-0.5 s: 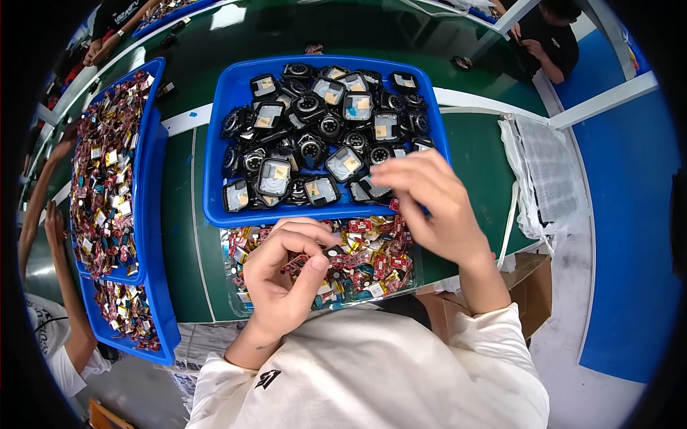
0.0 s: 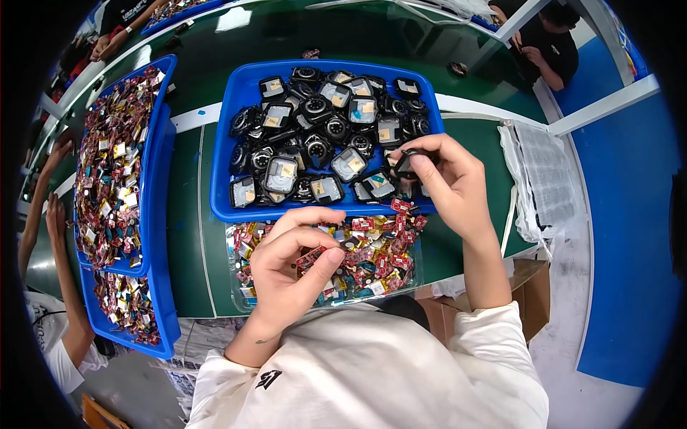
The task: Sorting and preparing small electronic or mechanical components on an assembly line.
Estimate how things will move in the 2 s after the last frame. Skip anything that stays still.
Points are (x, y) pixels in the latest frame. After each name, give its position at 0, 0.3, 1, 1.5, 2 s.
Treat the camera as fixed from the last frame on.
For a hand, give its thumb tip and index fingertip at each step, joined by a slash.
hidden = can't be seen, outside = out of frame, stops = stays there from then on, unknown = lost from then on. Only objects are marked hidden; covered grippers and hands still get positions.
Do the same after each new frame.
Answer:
red circuit board: (310, 257) (318, 247) (318, 236) (336, 230) (358, 231)
black smartwatch case: (411, 163) (354, 221) (359, 224) (363, 220) (372, 222)
left hand: (338, 249)/(334, 244) (344, 239)/(343, 231) (341, 227)/(338, 220) (349, 227)/(346, 217) (352, 245)/(349, 239)
right hand: (409, 163)/(402, 150) (356, 230)/(345, 198) (357, 232)/(343, 201) (367, 221)/(359, 199) (372, 220)/(370, 209)

